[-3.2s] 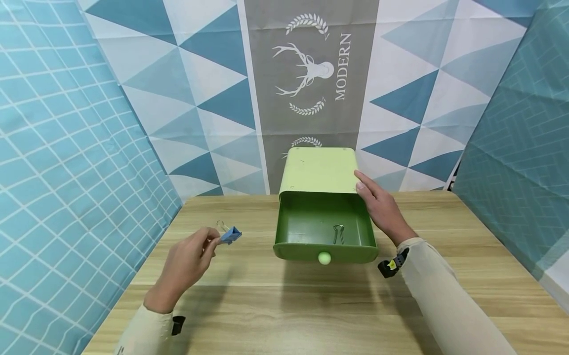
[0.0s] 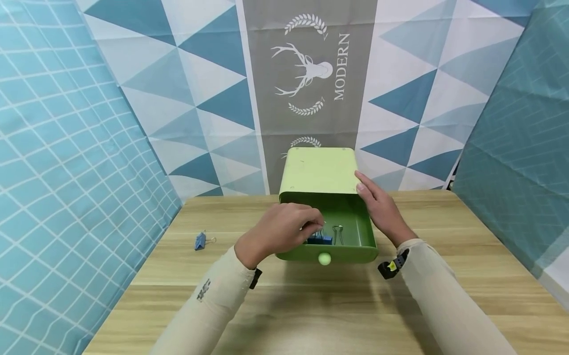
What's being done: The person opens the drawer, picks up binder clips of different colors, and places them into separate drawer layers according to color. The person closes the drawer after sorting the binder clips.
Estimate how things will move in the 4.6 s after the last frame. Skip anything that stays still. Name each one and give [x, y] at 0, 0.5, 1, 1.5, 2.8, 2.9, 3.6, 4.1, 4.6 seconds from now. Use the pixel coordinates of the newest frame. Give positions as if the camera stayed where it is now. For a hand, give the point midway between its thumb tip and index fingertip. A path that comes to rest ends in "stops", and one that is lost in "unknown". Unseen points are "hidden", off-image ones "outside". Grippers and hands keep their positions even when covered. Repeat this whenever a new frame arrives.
left hand: [316, 231] [312, 228] [292, 221] [260, 222] [227, 251] [223, 252] [194, 250] [189, 237] [193, 236]

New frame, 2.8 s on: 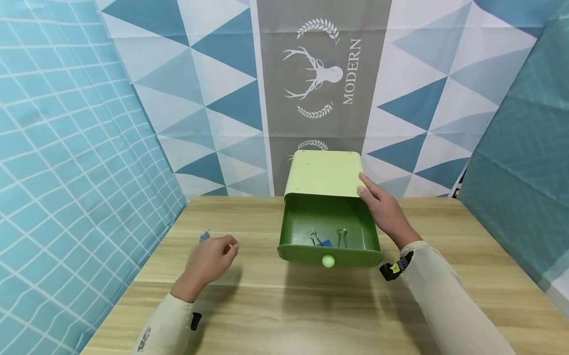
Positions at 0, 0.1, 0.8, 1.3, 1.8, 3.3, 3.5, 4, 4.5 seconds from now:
blue binder clip: [204, 238] [204, 238] [204, 238] [210, 238] [207, 236] [216, 236] [217, 236] stops
left hand: [233, 250] [228, 251] [199, 249] [194, 235] [199, 235] [200, 235] [201, 234] [203, 234] [205, 231]

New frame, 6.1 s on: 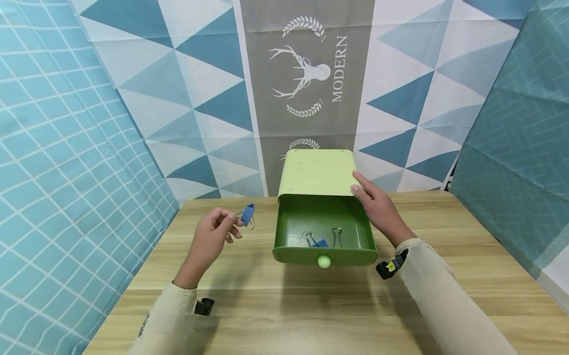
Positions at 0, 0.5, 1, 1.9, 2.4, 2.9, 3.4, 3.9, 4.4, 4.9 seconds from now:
blue binder clip: [248, 214] [266, 211] [287, 201] [306, 216] [308, 232] [300, 235] stops
left hand: [230, 218] [250, 218] [272, 213] [293, 219] [294, 220] [296, 225] [306, 236] [313, 253] [311, 271] [316, 282]

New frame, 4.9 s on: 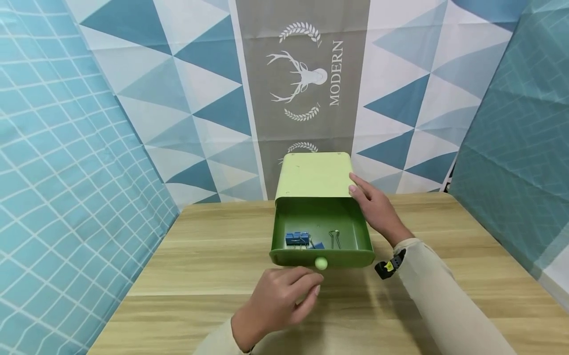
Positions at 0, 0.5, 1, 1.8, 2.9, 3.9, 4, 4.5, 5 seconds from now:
green plastic drawer with round knob: [321, 240] [321, 240] [321, 241] [321, 237] [316, 220] [317, 210] [317, 210] stops
left hand: [314, 286] [317, 283] [318, 277] [319, 266] [312, 240] [312, 220] [312, 218] [312, 214] [312, 213]

